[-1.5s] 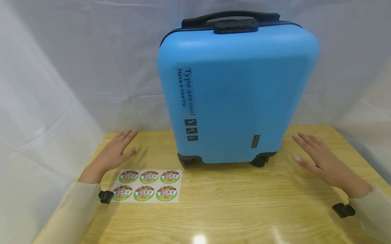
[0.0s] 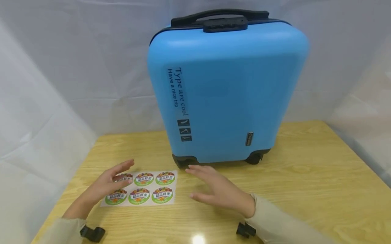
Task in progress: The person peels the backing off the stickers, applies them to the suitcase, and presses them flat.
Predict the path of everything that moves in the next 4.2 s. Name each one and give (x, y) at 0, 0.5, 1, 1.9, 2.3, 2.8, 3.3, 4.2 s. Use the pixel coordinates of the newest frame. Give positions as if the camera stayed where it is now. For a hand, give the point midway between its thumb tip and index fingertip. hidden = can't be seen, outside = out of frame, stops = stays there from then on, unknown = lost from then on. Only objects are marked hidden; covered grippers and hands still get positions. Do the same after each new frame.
white sticker backing sheet: (141, 188) (141, 188) (141, 188) (143, 187) (149, 188) (178, 195) (200, 198) (236, 200)
colorful oval fruit sticker: (123, 180) (123, 180) (123, 180) (125, 178) (131, 179) (157, 187) (177, 190) (211, 191)
left hand: (129, 167) (129, 171) (122, 173) (121, 181) (128, 183) (151, 190) (171, 193) (204, 197)
right hand: (183, 179) (159, 186) (158, 184) (162, 186) (170, 189) (197, 194) (220, 195) (257, 198)

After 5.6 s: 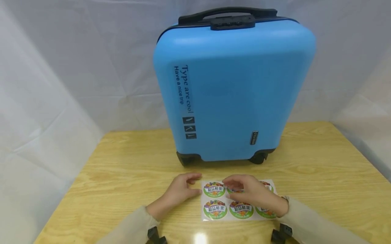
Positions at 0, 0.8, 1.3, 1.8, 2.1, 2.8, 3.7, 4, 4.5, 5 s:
white sticker backing sheet: (239, 199) (239, 199) (239, 199) (239, 199) (240, 199) (240, 200) (241, 195) stops
left hand: (196, 180) (199, 186) (199, 186) (199, 186) (199, 188) (202, 181) (207, 183) (208, 184) stops
right hand: (218, 186) (210, 186) (209, 187) (209, 188) (209, 187) (211, 183) (210, 184) (210, 184) stops

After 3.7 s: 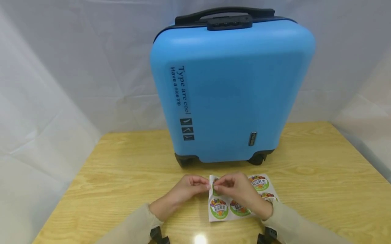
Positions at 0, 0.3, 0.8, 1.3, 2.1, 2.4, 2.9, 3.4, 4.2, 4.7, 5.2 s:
colorful oval fruit sticker: (217, 187) (218, 188) (219, 188) (219, 188) (220, 188) (220, 189) (223, 190) (225, 191) (227, 190) (230, 189) (233, 186)
left hand: (206, 184) (206, 186) (208, 187) (207, 187) (207, 187) (205, 187) (201, 187) (198, 187) (197, 186) (195, 186) (192, 186)
right hand: (208, 185) (208, 186) (209, 188) (209, 189) (213, 188) (216, 189) (221, 190) (225, 189) (228, 188) (233, 187) (238, 186)

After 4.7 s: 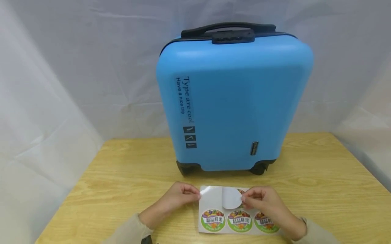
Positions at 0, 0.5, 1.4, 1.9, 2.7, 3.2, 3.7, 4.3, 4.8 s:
colorful oval fruit sticker: (232, 198) (235, 195) (234, 187) (231, 178) (223, 173) (223, 172) (223, 172) (227, 171) (229, 172)
left hand: (196, 194) (194, 194) (189, 197) (199, 188) (208, 177) (215, 174) (220, 175) stops
right hand: (235, 195) (240, 195) (239, 189) (236, 181) (229, 177) (228, 175) (226, 178) (221, 183) (219, 183)

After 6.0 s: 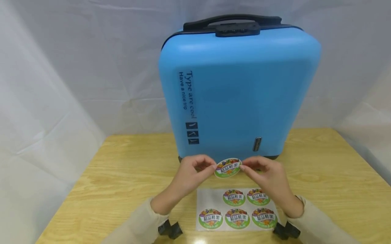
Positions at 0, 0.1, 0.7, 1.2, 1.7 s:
colorful oval fruit sticker: (228, 168) (228, 169) (227, 163) (227, 155) (224, 143)
left hand: (212, 167) (211, 167) (210, 162) (208, 152) (205, 142)
right hand: (235, 164) (234, 165) (236, 163) (236, 155) (233, 144)

